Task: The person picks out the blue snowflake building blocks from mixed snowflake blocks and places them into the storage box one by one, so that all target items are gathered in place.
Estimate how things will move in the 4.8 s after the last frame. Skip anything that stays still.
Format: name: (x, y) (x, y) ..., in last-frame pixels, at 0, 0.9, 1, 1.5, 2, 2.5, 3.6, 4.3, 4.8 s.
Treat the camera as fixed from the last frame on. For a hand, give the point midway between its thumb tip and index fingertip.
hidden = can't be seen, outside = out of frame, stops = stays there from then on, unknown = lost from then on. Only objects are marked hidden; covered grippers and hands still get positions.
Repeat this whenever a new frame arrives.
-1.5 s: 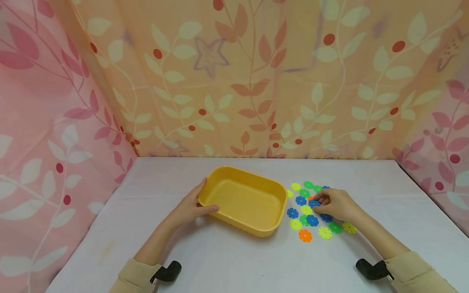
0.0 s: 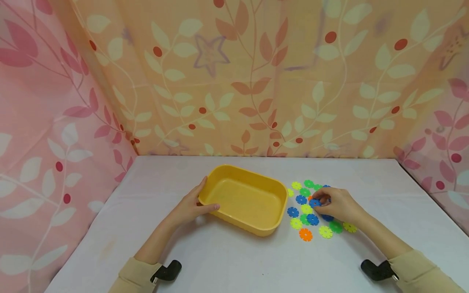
blue snowflake block: (315, 203) (278, 183) (266, 181) (218, 176) (215, 191) (212, 200) stops
right hand: (313, 206) (278, 184) (266, 181) (218, 177) (215, 192) (210, 203) (220, 183) (294, 190) (312, 218)

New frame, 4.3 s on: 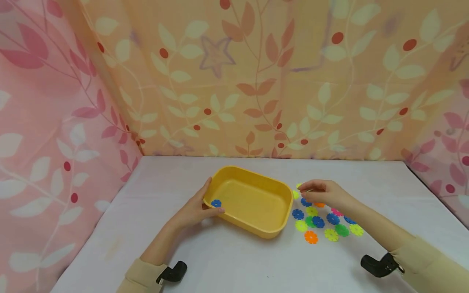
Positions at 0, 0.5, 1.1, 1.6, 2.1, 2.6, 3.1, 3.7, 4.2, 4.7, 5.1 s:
blue snowflake block: (318, 222) (318, 222) (318, 221) (317, 220) (309, 208) (272, 184) (228, 169) (221, 183) (223, 193) stops
right hand: (300, 192) (318, 220) (317, 225) (317, 224) (308, 211) (271, 186) (227, 171) (220, 187) (222, 197) stops

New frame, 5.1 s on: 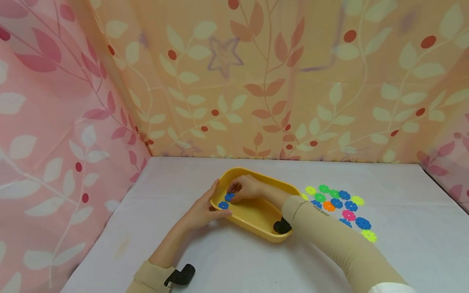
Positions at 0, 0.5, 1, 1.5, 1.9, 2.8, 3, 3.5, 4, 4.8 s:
blue snowflake block: (336, 203) (336, 203) (336, 203) (336, 203) (338, 203) (337, 203) (337, 203) (332, 200) (305, 179) (234, 164)
right hand: (228, 199) (237, 178) (286, 174) (334, 200) (338, 204) (335, 206) (334, 207) (329, 201) (301, 180) (232, 166)

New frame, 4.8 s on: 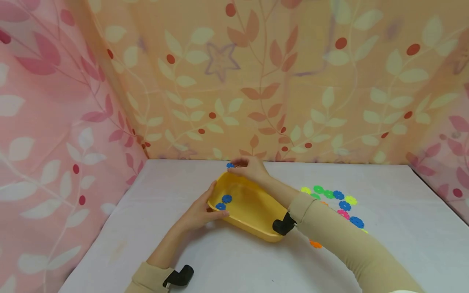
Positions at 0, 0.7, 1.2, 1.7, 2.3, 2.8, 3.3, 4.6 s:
blue snowflake block: (231, 165) (230, 184) (232, 189) stops
right hand: (228, 167) (230, 186) (232, 192) (230, 192) (230, 190) (232, 190) (236, 178) (340, 225)

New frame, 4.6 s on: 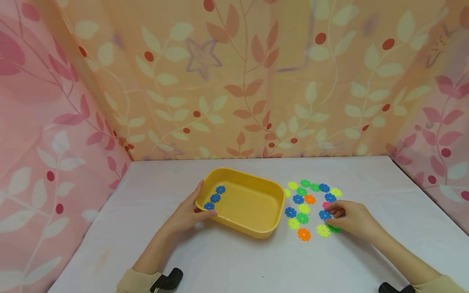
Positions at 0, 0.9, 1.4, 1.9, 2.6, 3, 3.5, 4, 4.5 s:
blue snowflake block: (325, 215) (324, 215) (313, 206) (286, 191) (229, 206) (223, 211) stops
right hand: (325, 218) (322, 217) (313, 207) (286, 192) (228, 207) (222, 212) stops

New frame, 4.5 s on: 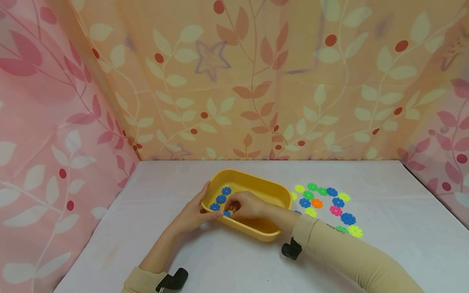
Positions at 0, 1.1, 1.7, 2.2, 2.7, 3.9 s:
right hand: (226, 216) (309, 191) (343, 205) (341, 205) (340, 205) (337, 202)

